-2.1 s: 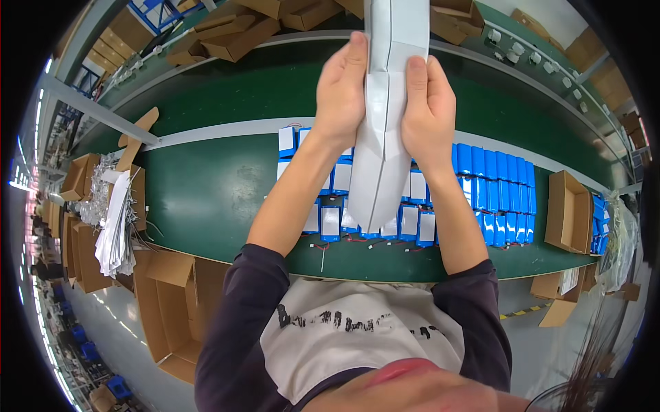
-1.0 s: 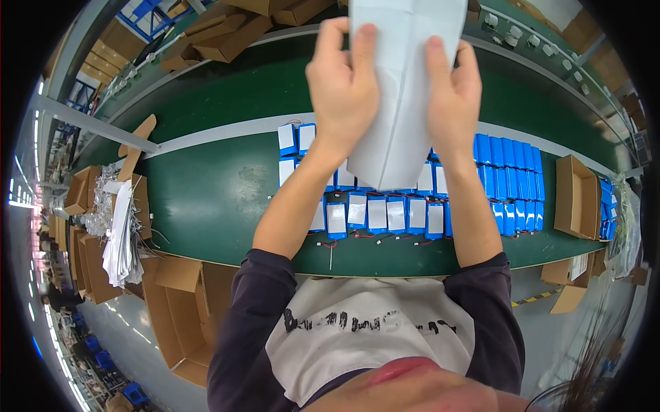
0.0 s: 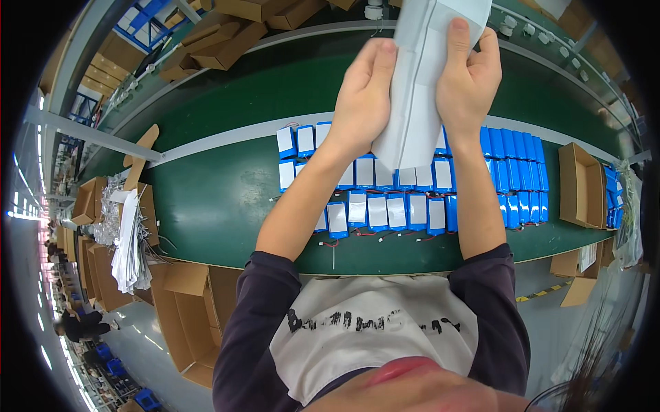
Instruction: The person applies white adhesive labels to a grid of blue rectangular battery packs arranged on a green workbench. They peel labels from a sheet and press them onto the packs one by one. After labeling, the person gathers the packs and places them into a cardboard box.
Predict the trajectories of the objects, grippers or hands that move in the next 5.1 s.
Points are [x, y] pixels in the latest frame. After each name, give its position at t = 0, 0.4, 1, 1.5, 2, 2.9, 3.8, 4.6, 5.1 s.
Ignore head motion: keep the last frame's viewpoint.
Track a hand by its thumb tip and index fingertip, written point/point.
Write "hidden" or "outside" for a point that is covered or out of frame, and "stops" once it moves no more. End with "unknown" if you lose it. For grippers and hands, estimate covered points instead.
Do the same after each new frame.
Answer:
long white label backing sheet: [425, 72] [350, 97] [321, 61] [315, 60] [286, 116] [321, 152] stops
white adhesive label: hidden hidden hidden hidden [496, 128] [479, 136] [486, 141] [503, 147] [514, 122]
left hand: [379, 43]/[397, 49] [281, 29]/[355, 9] [261, 32]/[343, 25] [260, 33]/[323, 7] [293, 72]/[290, 52] [442, 151]/[446, 133] [443, 146]/[462, 142] [461, 148]/[487, 142] [460, 151]/[482, 144]
right hand: [457, 25]/[448, 27] [371, 52]/[362, 60] [385, 69]/[366, 15] [373, 89]/[360, 21] [503, 110]/[500, 105] [467, 114]/[464, 103] [479, 121]/[476, 113] [492, 131]/[487, 121] [507, 120]/[509, 99]

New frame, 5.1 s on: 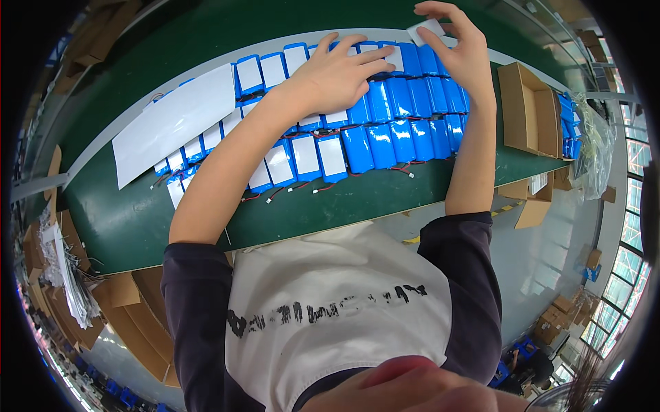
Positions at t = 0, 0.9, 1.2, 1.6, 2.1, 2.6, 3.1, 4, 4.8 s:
long white label backing sheet: [173, 121] [173, 121] [173, 121] [173, 121] [173, 121] [173, 121] [173, 121] [173, 121] [145, 100]
white adhesive label: [431, 31] [429, 9] [420, 53] [413, 58] [412, 59] [387, 61] [342, 67] stops
white adhesive label: hidden [364, 35] [407, 38] [405, 34] [401, 29] [362, 56] [357, 101] [343, 105] [324, 112]
left hand: [364, 74]/[393, 64] [360, 46]/[361, 36] [369, 72]/[397, 41] [367, 74]/[394, 38] [372, 71]/[391, 36] [375, 69]/[373, 46] [328, 48]/[342, 30] [322, 127]/[352, 111] [81, 58]/[92, 56]
right hand: [423, 32]/[423, 6] [437, 24]/[436, 15] [428, 43]/[425, 36] [422, 50]/[421, 48] [416, 55]/[420, 45] [371, 52]/[371, 43] [370, 79]/[367, 76] [359, 88]/[369, 60] [273, 7]/outside

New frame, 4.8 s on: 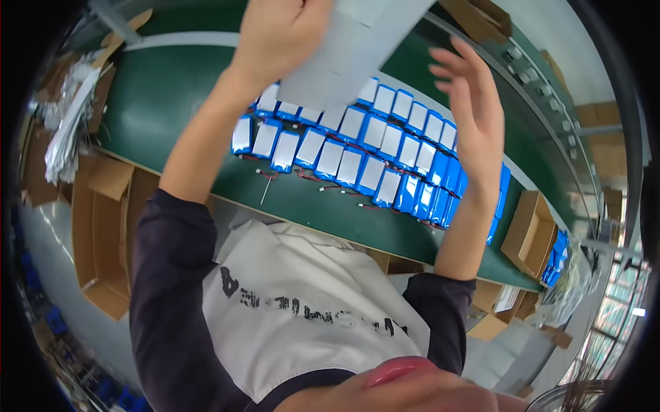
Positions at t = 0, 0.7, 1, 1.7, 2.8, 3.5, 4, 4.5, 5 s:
long white label backing sheet: [345, 46] [413, 41] [412, 51] [374, 24] [313, 85] stops
white adhesive label: hidden hidden hidden [400, 44] [429, 205] [441, 203] [444, 176] [476, 165] [468, 175]
left hand: outside outside/[399, 6] outside outside [382, 212]/[407, 198] [386, 208]/[419, 206] [402, 194]/[428, 184] [424, 192]/[437, 177] [443, 178]/[437, 172]
right hand: [448, 73]/[449, 47] [468, 44]/[490, 27] [428, 47]/[444, 16] [423, 59]/[428, 27] [429, 181]/[429, 179] [442, 183]/[436, 170] [450, 164]/[442, 153] [474, 159]/[474, 141] [462, 180]/[466, 168]

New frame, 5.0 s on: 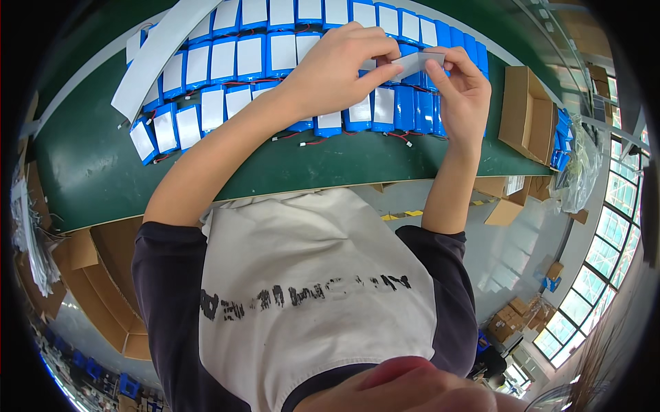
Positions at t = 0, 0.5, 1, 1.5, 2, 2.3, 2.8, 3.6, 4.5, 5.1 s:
long white label backing sheet: [158, 51] [158, 51] [158, 51] [158, 51] [158, 51] [158, 51] [158, 51] outside outside outside
white adhesive label: [432, 60] [423, 64] [411, 62] [411, 63] [411, 63] [411, 63] [411, 63] [411, 63] hidden hidden
white adhesive label: [407, 65] [413, 111] [415, 100] [417, 89] [429, 108] [413, 112] [404, 107] [383, 106] stops
left hand: [399, 72]/[388, 66] [389, 113]/[398, 104] [389, 112]/[407, 94] [398, 108]/[409, 79] [399, 94]/[411, 71] [393, 106]/[413, 100] [383, 119]/[401, 115] [164, 15]/[170, 5] unknown
right hand: [427, 67]/[426, 52] [426, 62]/[430, 55] [412, 58]/[423, 49] [431, 71]/[430, 64] [442, 104]/[450, 96] [421, 95]/[422, 89] [413, 94]/[423, 86] outside unknown

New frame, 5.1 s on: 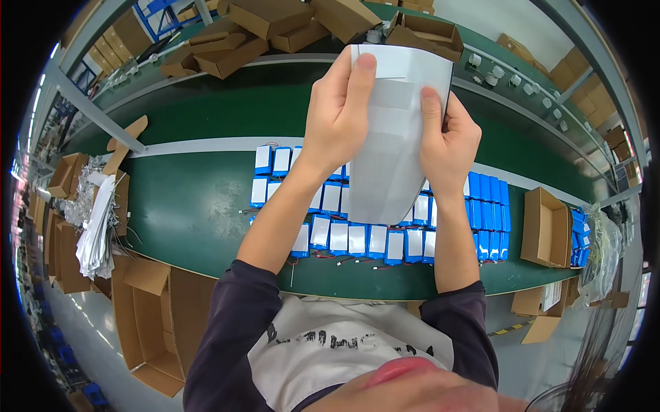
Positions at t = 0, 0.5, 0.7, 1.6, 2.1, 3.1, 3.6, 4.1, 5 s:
long white label backing sheet: [394, 129] [379, 127] [384, 133] [304, 99] [340, 162] stops
white adhesive label: hidden hidden hidden [454, 99] [503, 164] [496, 177] [492, 184] [521, 173] [500, 185]
left hand: [367, 60]/[385, 70] [355, 54]/[378, 61] [369, 62]/[401, 65] [299, 52]/[290, 44] [387, 138]/[395, 114] [461, 191]/[467, 181] [467, 196]/[476, 182] [470, 197]/[481, 188] [480, 196]/[492, 191]
right hand: [425, 91]/[418, 100] [392, 116]/[414, 77] [410, 110]/[422, 72] [480, 117]/[477, 80] [500, 167]/[499, 160] [485, 171]/[490, 164] [489, 174]/[490, 172] [522, 176]/[530, 147] [503, 183]/[498, 164]

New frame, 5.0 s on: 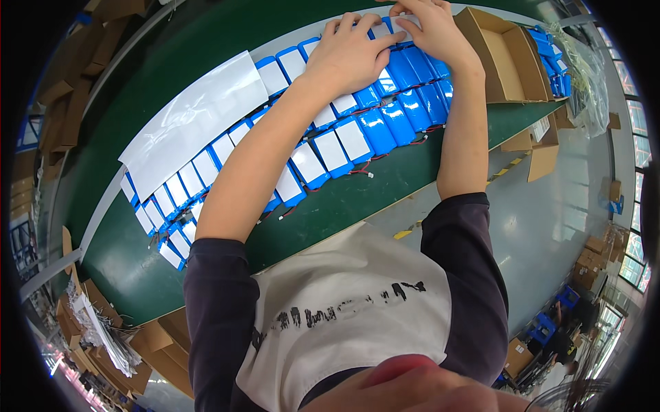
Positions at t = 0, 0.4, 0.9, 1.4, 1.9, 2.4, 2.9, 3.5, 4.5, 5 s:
white adhesive label: [402, 24] [444, 20] [426, 21] [406, 16] [456, 9] [460, 67] [446, 55] [441, 60] [443, 63] hidden
left hand: [384, 48]/[400, 35] [395, 45]/[404, 31] [399, 47]/[421, 33] [396, 48]/[412, 38] [405, 47]/[418, 27] [410, 42]/[414, 27] [409, 45]/[416, 30] [412, 55]/[432, 38] [412, 60]/[434, 45] [420, 63]/[429, 55]
right hand: [406, 19]/outside [450, 8]/outside [432, 15]/outside [414, 19]/outside [463, 2]/outside [462, 66]/[466, 52] [454, 55]/[462, 44] [449, 56]/[448, 46] [450, 56]/[449, 48] [442, 59]/[440, 53]

